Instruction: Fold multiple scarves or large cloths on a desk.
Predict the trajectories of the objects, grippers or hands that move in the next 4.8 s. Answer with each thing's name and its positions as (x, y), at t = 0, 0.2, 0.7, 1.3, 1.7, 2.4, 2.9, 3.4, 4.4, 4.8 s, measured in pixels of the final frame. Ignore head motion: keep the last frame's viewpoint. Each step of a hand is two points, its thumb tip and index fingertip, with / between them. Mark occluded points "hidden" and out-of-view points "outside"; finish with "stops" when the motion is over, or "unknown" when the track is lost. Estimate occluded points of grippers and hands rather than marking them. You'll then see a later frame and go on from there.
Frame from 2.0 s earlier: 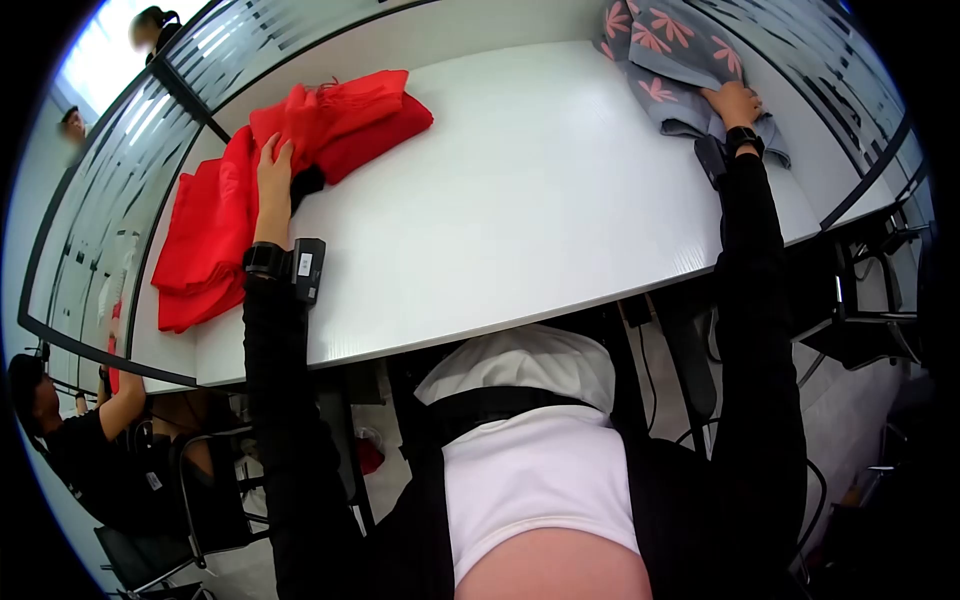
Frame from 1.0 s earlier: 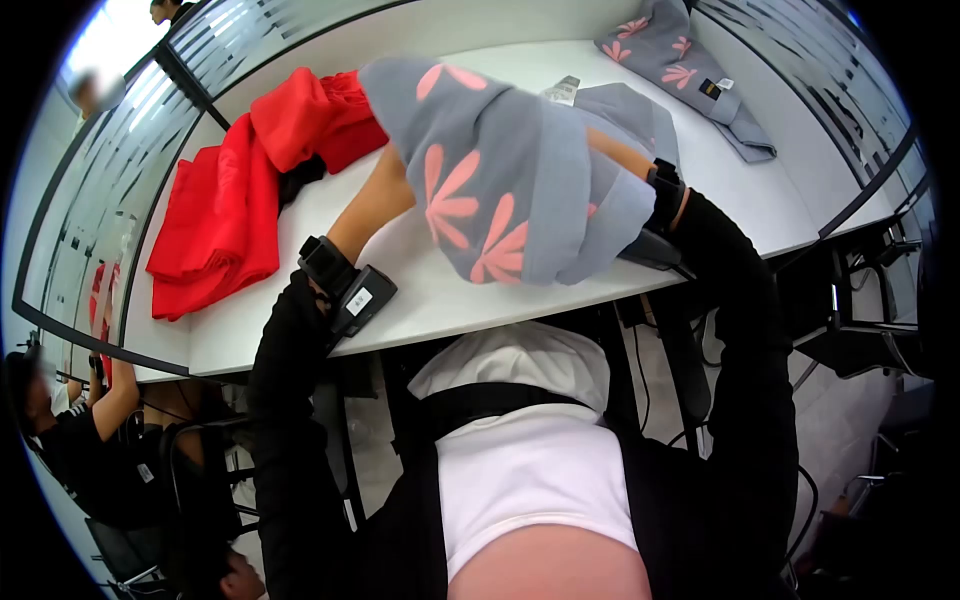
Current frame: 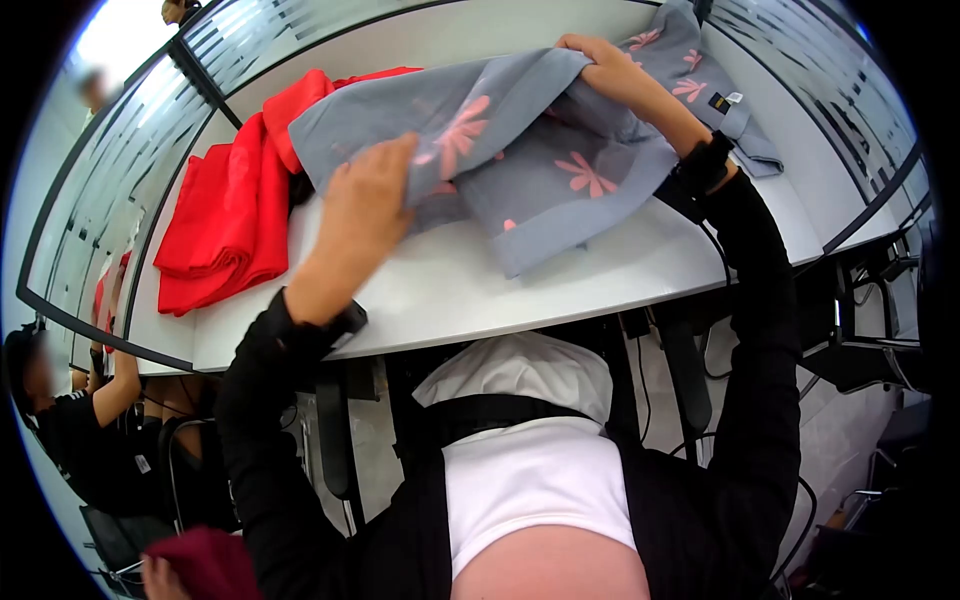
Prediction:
grey cloth with pink flowers: (502, 142) (501, 148) (485, 125) (464, 96) (469, 165) (459, 168) (463, 165) (449, 155) (482, 229) (485, 224)
left hand: (402, 191)/(393, 136) (315, 131)/(302, 95) unknown
right hand: (570, 67)/(558, 62) (577, 107)/(570, 89) unknown

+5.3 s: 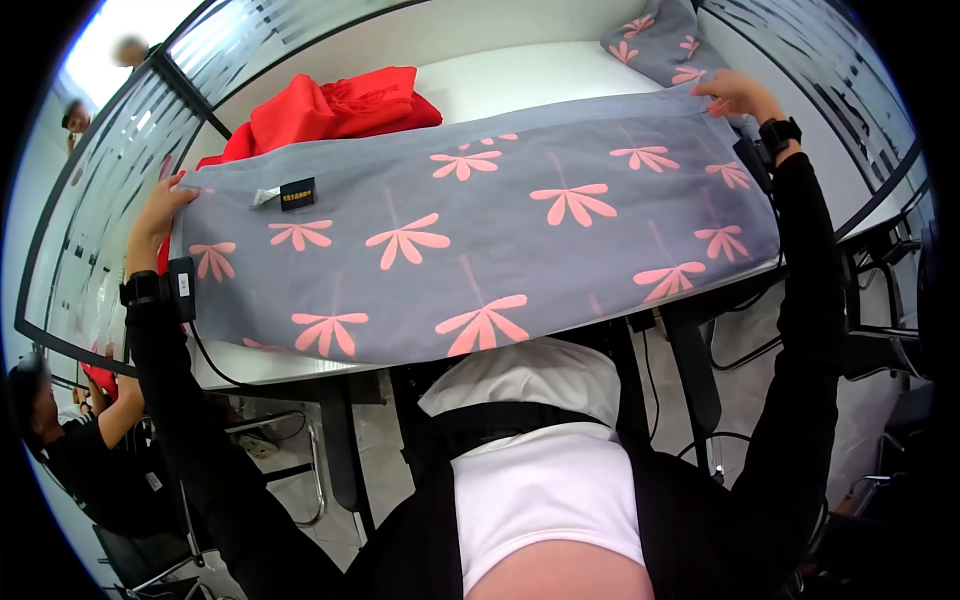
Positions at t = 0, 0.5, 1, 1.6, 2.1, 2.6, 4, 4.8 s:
grey cloth with pink flowers: (483, 228) (479, 232) (458, 120) (474, 210) (452, 201) (452, 210) (456, 154) (444, 172)
left hand: (195, 186)/(191, 176) (166, 160)/(164, 156) (91, 149)/(81, 148) (308, 126)/(300, 94) (449, 174)/(451, 154) (456, 194)/(472, 169) (429, 160)/(427, 137) (254, 108)/(259, 100)
right hand: (692, 92)/(706, 87) (685, 91)/(694, 75) outside (623, 157)/(588, 116) (477, 196)/(473, 177) (475, 182)/(475, 178) (552, 120)/(501, 88) (578, 107)/(588, 99)

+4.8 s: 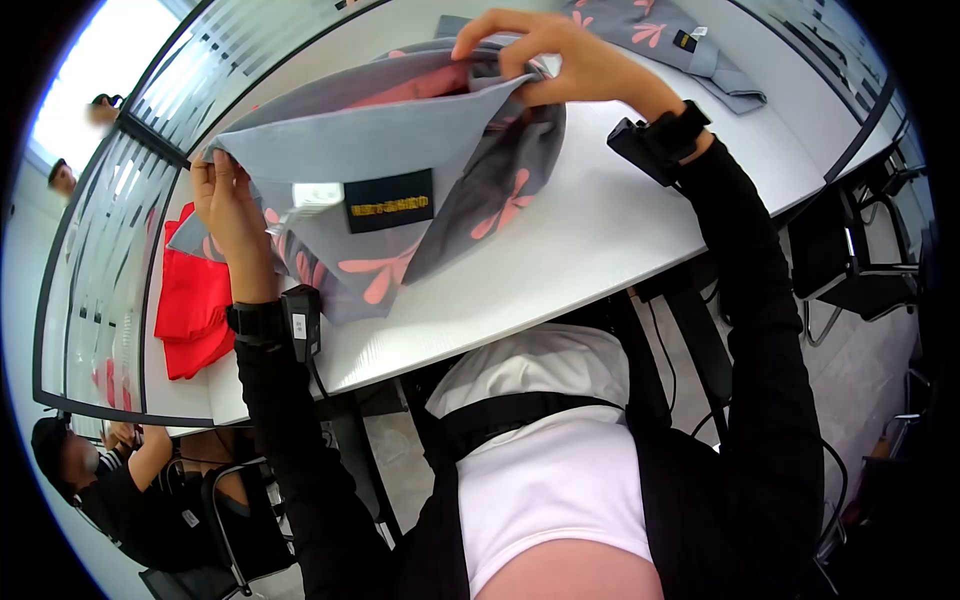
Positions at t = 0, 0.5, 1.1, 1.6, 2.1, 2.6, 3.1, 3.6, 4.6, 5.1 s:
grey cloth with pink flowers: (398, 180) (420, 162) (398, 178) (383, 131) (437, 185) (494, 245) (237, 60) (457, 300) (543, 360) (515, 248)
left hand: (212, 154)/(216, 146) (198, 160)/(201, 157) (176, 174)/(183, 173) (116, 138)/(128, 127) unknown
right hand: (519, 86)/(527, 75) (578, 37)/(617, 40) (662, 84)/(630, 65) outside unknown

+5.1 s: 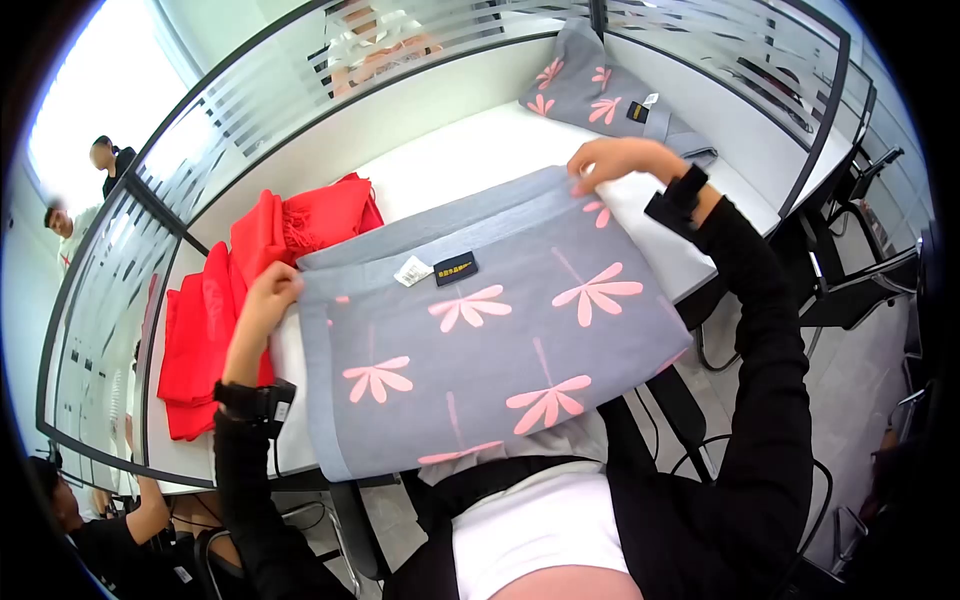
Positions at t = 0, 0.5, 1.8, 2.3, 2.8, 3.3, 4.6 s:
grey cloth with pink flowers: (487, 330) (484, 333) (498, 315) (504, 318) (507, 324) (492, 309) hidden
left hand: (293, 280)/(292, 283) (322, 309)/(323, 296) (322, 266)/(325, 263) (324, 262)/(329, 267) (335, 275)/(337, 273) (295, 257)/(304, 255) unknown
right hand: (574, 191)/(584, 181) (583, 197)/(580, 187) (576, 148)/(584, 153) (578, 141)/(587, 151) (588, 169)/(594, 167) (600, 133)/(596, 133) unknown

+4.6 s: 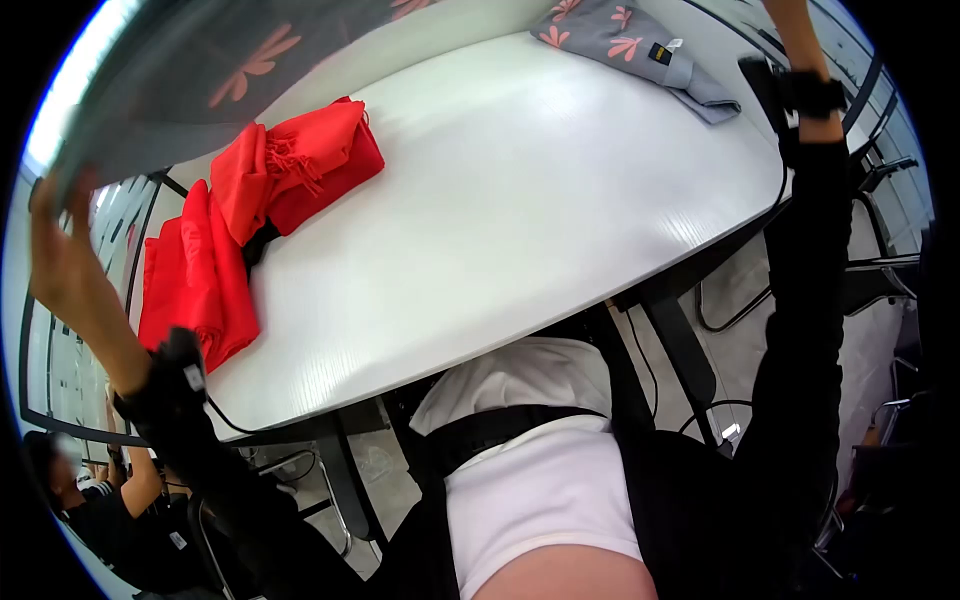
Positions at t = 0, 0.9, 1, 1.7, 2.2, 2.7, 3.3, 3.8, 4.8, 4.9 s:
grey cloth with pink flowers: hidden (519, 205) (519, 206) (497, 184) (513, 176) (513, 165) (516, 179) (484, 157) (508, 197) (507, 197)

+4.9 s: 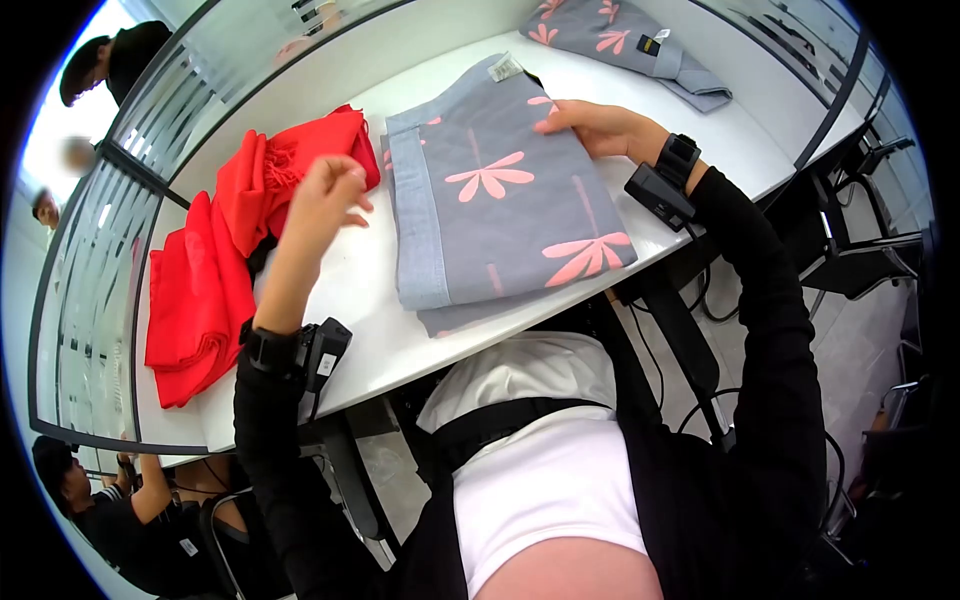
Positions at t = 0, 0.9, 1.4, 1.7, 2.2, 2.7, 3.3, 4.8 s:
grey cloth with pink flowers: (502, 195) (475, 196) (455, 217) (453, 234) (469, 229) (475, 234) (94, 473) hidden
left hand: (361, 171)/(365, 174) (403, 195)/(406, 181) (353, 216)/(365, 188) (371, 210)/(392, 194) (346, 240)/(386, 211) (411, 243)/(432, 210) (117, 489)/(114, 504) (95, 404)/(87, 390)
right hand: (536, 122)/(523, 119) (507, 125)/(496, 127) (523, 147)/(501, 143) (521, 164)/(489, 152) (527, 135)/(521, 149) (502, 113)/(512, 135) (503, 189)/(483, 198) (493, 183)/(486, 198)

